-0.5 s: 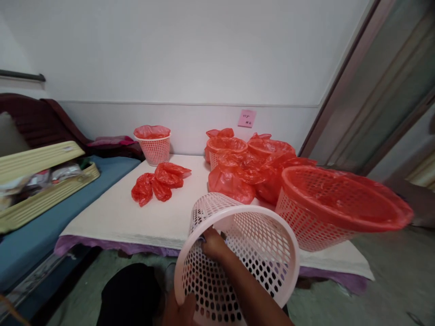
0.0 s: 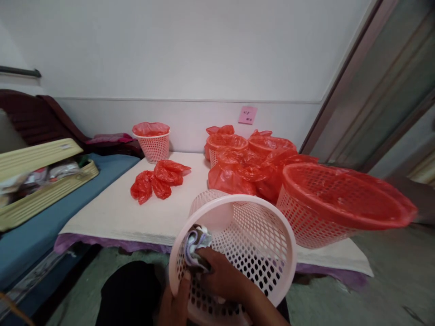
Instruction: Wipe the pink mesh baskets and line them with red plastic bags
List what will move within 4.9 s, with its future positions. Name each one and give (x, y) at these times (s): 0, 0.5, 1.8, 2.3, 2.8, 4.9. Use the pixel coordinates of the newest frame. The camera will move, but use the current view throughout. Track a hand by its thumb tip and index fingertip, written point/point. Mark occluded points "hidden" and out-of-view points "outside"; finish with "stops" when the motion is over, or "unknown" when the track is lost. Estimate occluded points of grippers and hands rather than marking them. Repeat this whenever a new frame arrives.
pale pink mesh basket: hidden hidden (220, 238) (215, 238) (210, 239) (219, 245)
striped cleaning cloth: (198, 247) (207, 249) (194, 246) (187, 256) (196, 267) (200, 247)
right hand: (204, 276)/(192, 261) (214, 272)/(203, 258) (173, 285)/(180, 252) (194, 275)/(189, 266) (208, 287)/(200, 283) (200, 263)/(194, 254)

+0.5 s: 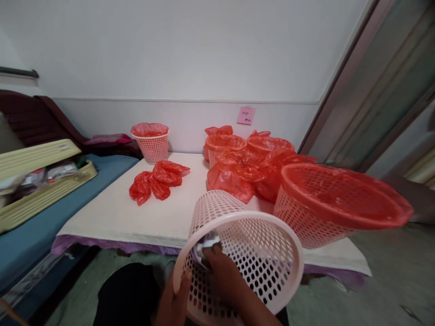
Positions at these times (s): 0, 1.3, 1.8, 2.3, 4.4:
pale pink mesh basket: hidden (219, 238) (214, 238) (209, 239) (218, 245)
striped cleaning cloth: (206, 249) (193, 246) (186, 256) (195, 267) (198, 247)
right hand: (213, 272)/(202, 259) (171, 286)/(178, 253) (193, 275)/(188, 267) (207, 288)/(199, 284) (199, 264)/(193, 254)

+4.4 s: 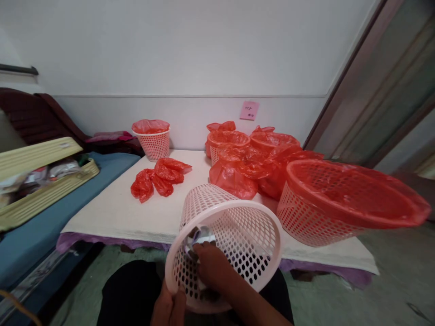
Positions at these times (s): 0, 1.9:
striped cleaning cloth: (201, 246) (194, 258)
left hand: (180, 282)/(178, 272) (177, 294)/(180, 276)
right hand: (202, 263)/(195, 253) (193, 287)/(188, 263)

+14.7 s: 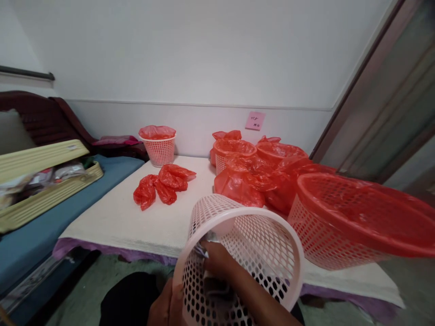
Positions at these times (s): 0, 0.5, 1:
pale pink mesh basket: hidden (238, 261) (240, 270)
striped cleaning cloth: (211, 267) (212, 276) (213, 286)

